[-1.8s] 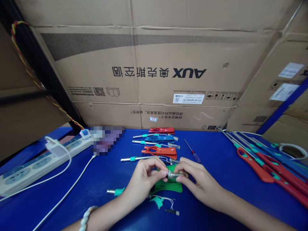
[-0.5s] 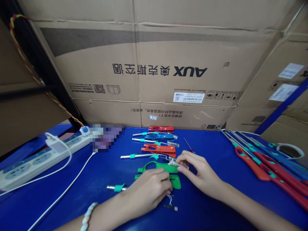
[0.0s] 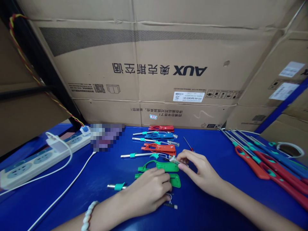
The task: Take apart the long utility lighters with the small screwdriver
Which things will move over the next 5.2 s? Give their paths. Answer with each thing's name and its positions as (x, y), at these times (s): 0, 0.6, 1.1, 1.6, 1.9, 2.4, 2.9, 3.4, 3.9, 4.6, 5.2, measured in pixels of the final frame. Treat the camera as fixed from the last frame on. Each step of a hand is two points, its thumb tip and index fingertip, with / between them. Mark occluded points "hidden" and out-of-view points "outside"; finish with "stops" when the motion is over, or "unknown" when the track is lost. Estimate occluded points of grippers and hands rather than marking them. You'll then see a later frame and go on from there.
clear lighter gas tank: (179, 162) (179, 162) (179, 163) (179, 163) (179, 163) (178, 166) (178, 171) (178, 172) (177, 175) (175, 177) (175, 173)
left hand: (170, 198)/(170, 195) (168, 189)/(168, 193) (169, 194)/(166, 198) (171, 202)/(166, 201) (169, 189)/(167, 193) (163, 177)/(166, 174) (167, 176)/(166, 177) (168, 174)/(165, 178) (165, 176)/(164, 180) (164, 178)/(164, 184) (165, 176)/(164, 181)
right hand: (179, 164)/(178, 166) (179, 164)/(178, 166) (178, 165)/(178, 166) (178, 165)/(177, 166) (178, 165)/(178, 165) (177, 168)/(177, 168) (177, 172)/(176, 174) (177, 174)/(176, 176) (175, 176)/(174, 179) (174, 179)/(173, 183) (175, 174)/(174, 177)

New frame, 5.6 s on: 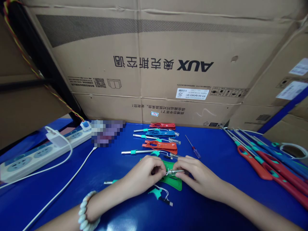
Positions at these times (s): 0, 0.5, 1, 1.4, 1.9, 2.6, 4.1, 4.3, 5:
clear lighter gas tank: (177, 172) (176, 172) (176, 172) (177, 175) (179, 181) (181, 169) (176, 172) stops
metal lighter nozzle with teal collar and wired igniter: (114, 182) (114, 182) (114, 182) (114, 182) (144, 184) (148, 174) stops
green lighter shell half, inside up: (172, 182) (172, 182) (172, 182) (169, 182) (164, 176) stops
left hand: (165, 172)/(165, 179) (164, 172)/(164, 179) (164, 171)/(163, 178) (159, 174)/(159, 174) (135, 180)/(140, 186) (143, 172)/(148, 176) (142, 176)/(149, 178) stops
right hand: (175, 173)/(175, 176) (176, 173)/(175, 176) (175, 173)/(175, 177) (176, 176)/(178, 181) (178, 182)/(176, 184) (179, 169)/(179, 173) (177, 172)/(178, 174) stops

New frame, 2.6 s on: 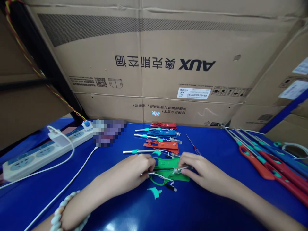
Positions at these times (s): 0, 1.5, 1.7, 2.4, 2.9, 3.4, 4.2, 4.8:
clear lighter gas tank: (182, 169) (177, 171) stops
metal lighter nozzle with teal collar and wired igniter: (151, 174) (151, 175) (151, 175) (151, 175) (151, 174) (150, 173) (150, 173) (113, 177)

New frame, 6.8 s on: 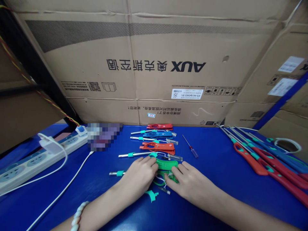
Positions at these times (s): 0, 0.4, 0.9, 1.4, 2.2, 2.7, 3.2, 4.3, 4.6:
left hand: (154, 171)/(153, 175) (152, 169)/(153, 172) (153, 167)/(155, 169) (154, 167)/(154, 169) (156, 175)/(157, 178) (155, 175)/(157, 178) (157, 177)/(157, 179) stops

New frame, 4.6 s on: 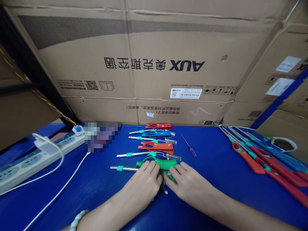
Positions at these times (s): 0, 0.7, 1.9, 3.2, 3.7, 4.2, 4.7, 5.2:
left hand: (155, 179)/(157, 178) (152, 177)/(157, 177) (153, 181)/(156, 178) (152, 179)/(157, 176) (151, 178)/(157, 177) (149, 171)/(159, 170) (145, 163)/(154, 160) (157, 181)/(157, 181)
right hand: (171, 179)/(168, 177) (171, 179)/(167, 176) (171, 179)/(167, 175) (171, 180)/(166, 175) (172, 173)/(168, 174) (173, 172)/(171, 173) (167, 196)/(170, 191) (170, 183)/(171, 186)

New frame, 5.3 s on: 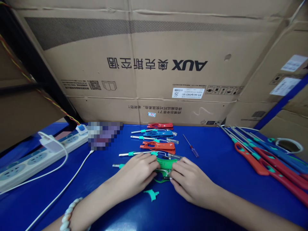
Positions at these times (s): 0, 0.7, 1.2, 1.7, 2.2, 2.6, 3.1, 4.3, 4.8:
metal lighter nozzle with teal collar and wired igniter: (122, 166) (119, 173) (162, 171) (120, 170) stops
teal plastic lighter trigger: (153, 194) (153, 194) (153, 194) (155, 194) (159, 178) (159, 175) (161, 174) stops
left hand: (156, 172)/(158, 174) (153, 169)/(155, 172) (155, 173)/(157, 175) (156, 199)/(160, 189) (155, 178)/(156, 178) (156, 174)/(156, 175) (158, 171)/(159, 172) (157, 167)/(165, 171) (157, 169)/(161, 172)
right hand: (172, 179)/(174, 183) (173, 173)/(172, 178) (172, 174)/(170, 177) (171, 176)/(169, 179) (171, 176)/(169, 179) (171, 176)/(170, 179) stops

